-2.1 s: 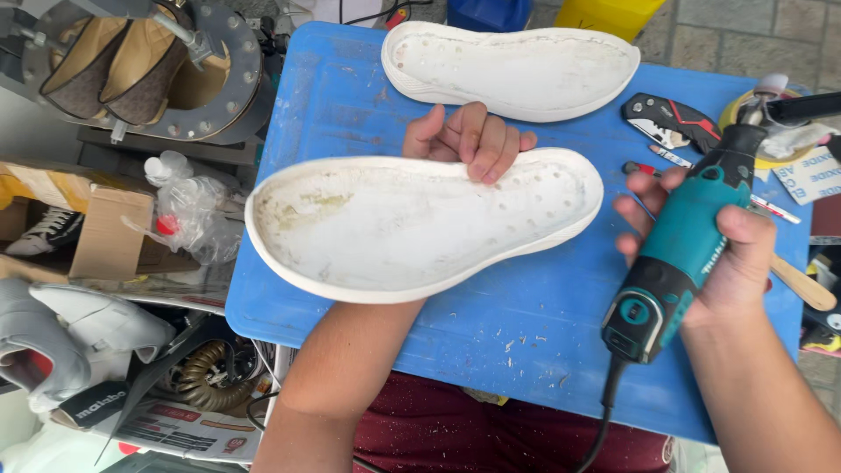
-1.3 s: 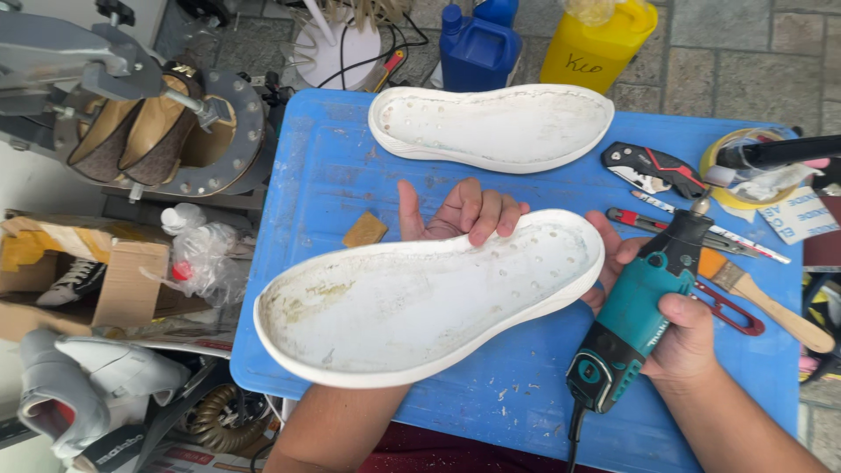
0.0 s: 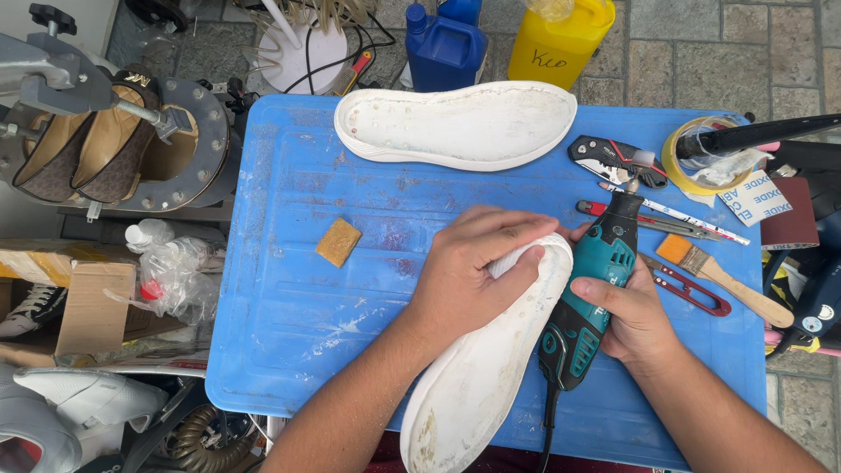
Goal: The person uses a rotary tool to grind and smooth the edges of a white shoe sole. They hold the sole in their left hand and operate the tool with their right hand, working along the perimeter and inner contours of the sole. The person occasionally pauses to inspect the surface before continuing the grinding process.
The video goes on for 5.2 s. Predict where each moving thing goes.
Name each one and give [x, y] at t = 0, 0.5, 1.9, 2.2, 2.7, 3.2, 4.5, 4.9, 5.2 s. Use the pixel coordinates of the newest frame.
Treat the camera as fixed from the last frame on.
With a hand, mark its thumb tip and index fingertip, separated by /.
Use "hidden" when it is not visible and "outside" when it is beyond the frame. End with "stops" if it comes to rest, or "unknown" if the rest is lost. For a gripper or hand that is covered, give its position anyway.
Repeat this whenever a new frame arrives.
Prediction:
white shoe sole: [489, 355] [496, 351] [439, 344] stops
left hand: [537, 256]/[552, 223] [522, 276]/[561, 226] [506, 224]/[513, 206] stops
right hand: [578, 282]/[575, 235] [587, 268]/[584, 227] [568, 310]/[580, 248] [566, 305]/[573, 239] [562, 313]/[564, 248] [563, 300]/[567, 236] [571, 301]/[578, 235] [566, 309]/[568, 243] [565, 311]/[568, 248]

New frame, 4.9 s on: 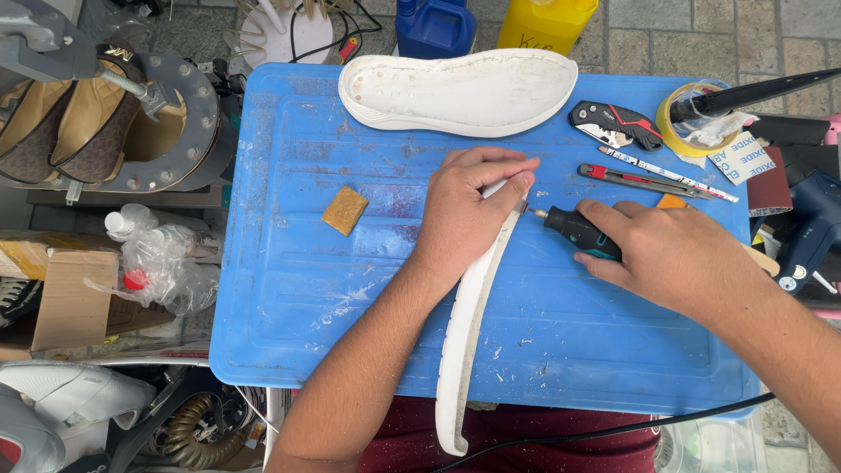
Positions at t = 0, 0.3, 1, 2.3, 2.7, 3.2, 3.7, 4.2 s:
teal and black rotary tool: [603, 243] [602, 246] [596, 252] [599, 245] [601, 242] [602, 240] [597, 249] [593, 258]
right hand: [585, 267]/[583, 205] [583, 270]/[583, 209] [575, 273]/[576, 216] [582, 269]/[579, 211] [581, 264]/[582, 205] [585, 264]/[586, 201] [580, 273]/[579, 212] [578, 280]/[575, 224]

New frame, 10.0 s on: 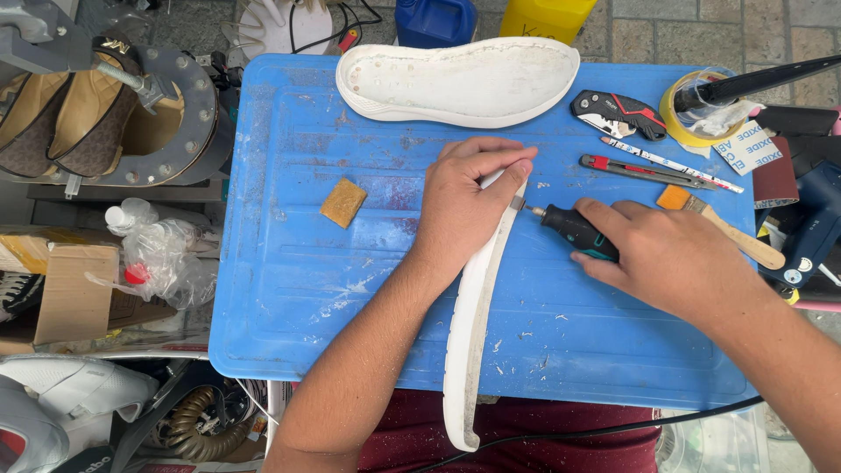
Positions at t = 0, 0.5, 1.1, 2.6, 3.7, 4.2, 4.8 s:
right hand: [583, 266]/[584, 207] [582, 272]/[581, 212] [574, 270]/[580, 211] [584, 269]/[578, 207] [592, 253]/[587, 191] [584, 249]/[588, 190] [573, 269]/[575, 210]

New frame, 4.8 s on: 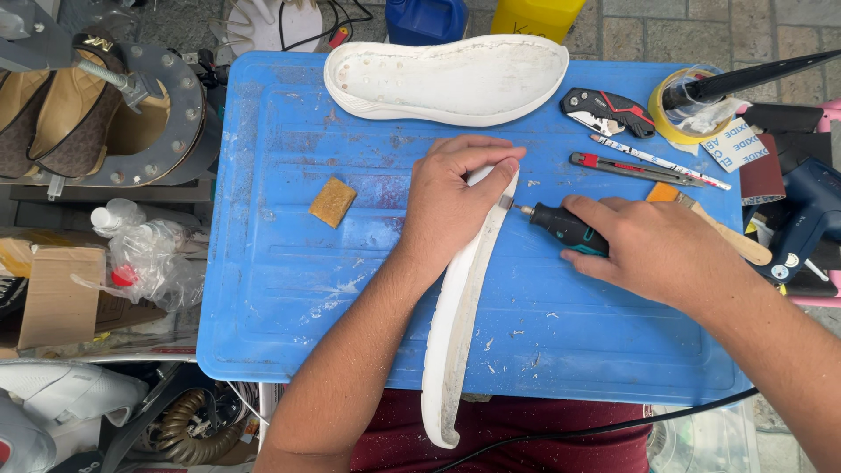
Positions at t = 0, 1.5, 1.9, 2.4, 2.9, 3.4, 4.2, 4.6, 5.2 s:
white shoe sole: [456, 302] [473, 282] [487, 296] [497, 299] [540, 306] [436, 272] [438, 271] [442, 272] [446, 276]
teal and black rotary tool: [589, 239] [619, 249] [624, 251] [622, 249] [616, 249] [624, 255] [574, 254] stops
left hand: [514, 169]/[520, 153] [496, 180]/[514, 149] [514, 170]/[509, 158] [520, 166]/[527, 148] [556, 197]/[536, 151] [510, 173]/[518, 132] [512, 171]/[506, 139] [514, 168]/[504, 138] [508, 163]/[497, 138]
right hand: [566, 264]/[568, 206] [627, 231]/[583, 199] [628, 232]/[585, 202] [629, 225]/[591, 195] [623, 221]/[585, 190] [632, 226]/[598, 199] [554, 274]/[557, 217] [550, 267]/[554, 210] [548, 271]/[549, 217]

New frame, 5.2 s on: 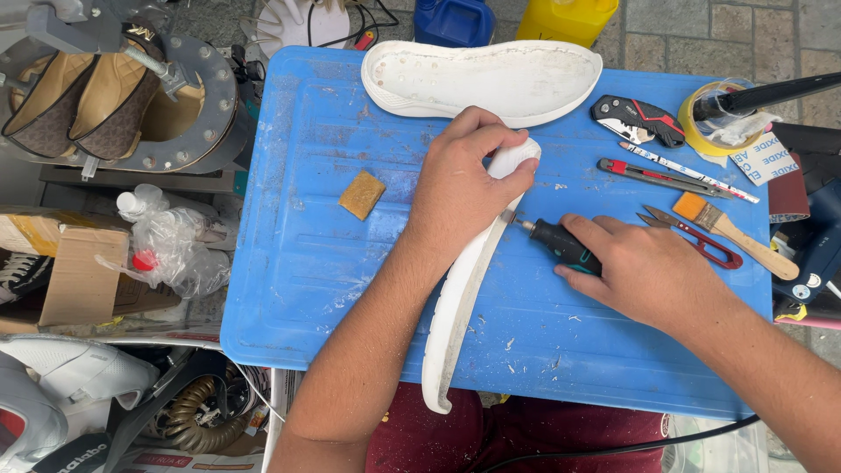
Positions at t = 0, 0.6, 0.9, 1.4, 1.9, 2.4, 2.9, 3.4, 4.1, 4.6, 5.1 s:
right hand: [564, 276]/[567, 223] [567, 274]/[570, 221] [565, 278]/[567, 225] [568, 265]/[573, 208] [565, 277]/[566, 223] [566, 274]/[567, 222] [565, 275]/[568, 222] [572, 266]/[581, 212] [559, 288]/[562, 233] [561, 283]/[563, 231] [560, 278]/[568, 227]

